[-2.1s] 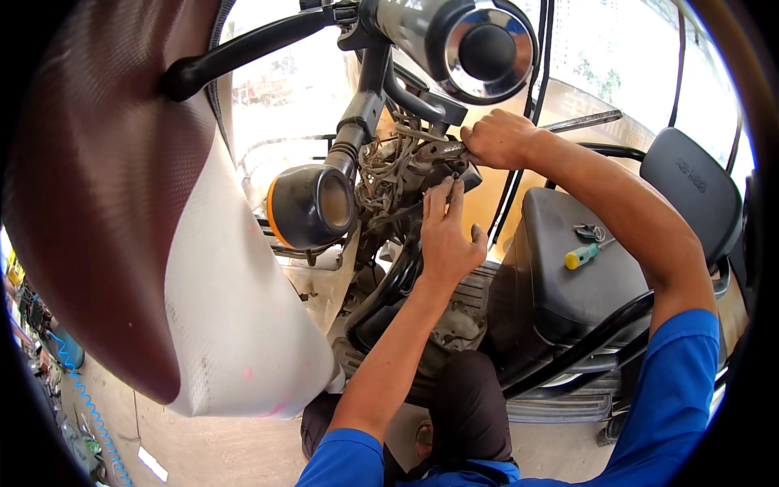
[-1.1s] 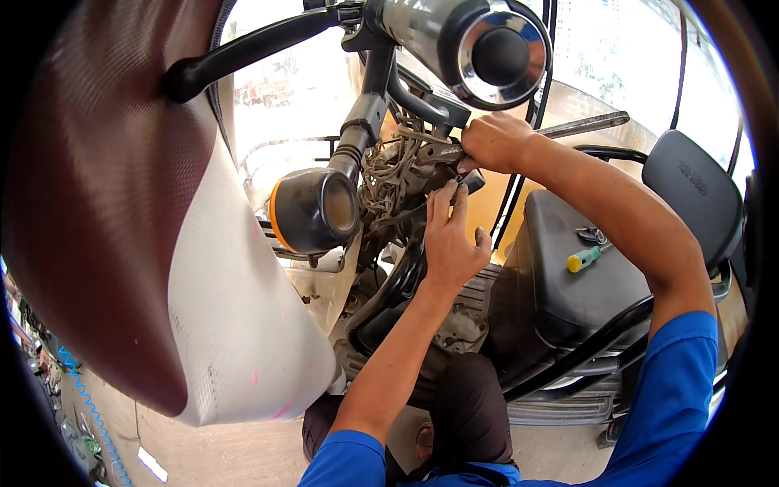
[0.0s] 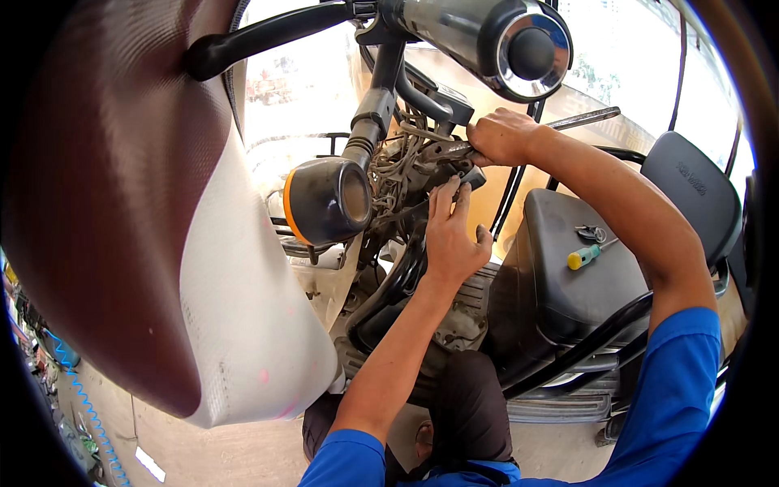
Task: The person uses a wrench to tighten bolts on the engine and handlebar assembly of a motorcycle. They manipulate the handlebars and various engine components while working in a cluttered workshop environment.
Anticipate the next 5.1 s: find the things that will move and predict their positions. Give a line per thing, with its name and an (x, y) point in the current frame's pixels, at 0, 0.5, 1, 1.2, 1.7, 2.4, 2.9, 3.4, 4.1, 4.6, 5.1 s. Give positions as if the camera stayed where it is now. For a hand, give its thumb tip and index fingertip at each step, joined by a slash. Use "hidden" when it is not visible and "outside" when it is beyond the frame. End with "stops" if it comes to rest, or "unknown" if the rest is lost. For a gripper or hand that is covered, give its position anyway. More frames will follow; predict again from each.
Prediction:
long metal wrench: (539, 130) (539, 138) (534, 131) (540, 137) (537, 137) (535, 138) (534, 143) (534, 149) (539, 146) (555, 144) (631, 213)
left hand: (477, 225)/(465, 187) (477, 225)/(465, 186) (479, 224)/(466, 185) (481, 224)/(468, 186) (478, 224)/(467, 188) (475, 224)/(465, 190) (474, 225)/(465, 192) (474, 224)/(465, 190) (474, 225)/(465, 192) (472, 224)/(460, 190) (463, 236)/(451, 193)
right hand: (478, 159)/(490, 142) (477, 158)/(491, 146) (473, 161)/(488, 144) (472, 162)/(487, 148) (468, 162)/(484, 151) (482, 153)/(483, 143) (476, 155)/(477, 146) (472, 159)/(477, 153) (466, 161)/(478, 156) (483, 154)/(498, 145) (546, 189)/(564, 187)

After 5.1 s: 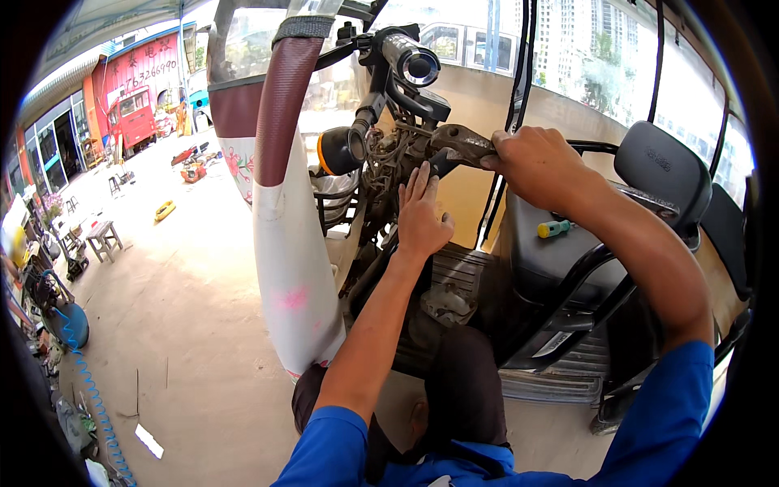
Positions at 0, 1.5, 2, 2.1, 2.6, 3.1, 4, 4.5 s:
left hand: (444, 212)/(433, 177) (253, 444)/(255, 438) (251, 360)/(245, 351) (278, 387)/(274, 381) (291, 448)/(285, 440) (276, 461)/(272, 453) unknown
right hand: (494, 160)/(512, 159) (474, 404)/(475, 407) (305, 408)/(313, 401) (318, 420)/(326, 411) (342, 429)/(344, 422) (321, 446)/(328, 442) (227, 271)/(231, 278) (193, 195)/(195, 199)

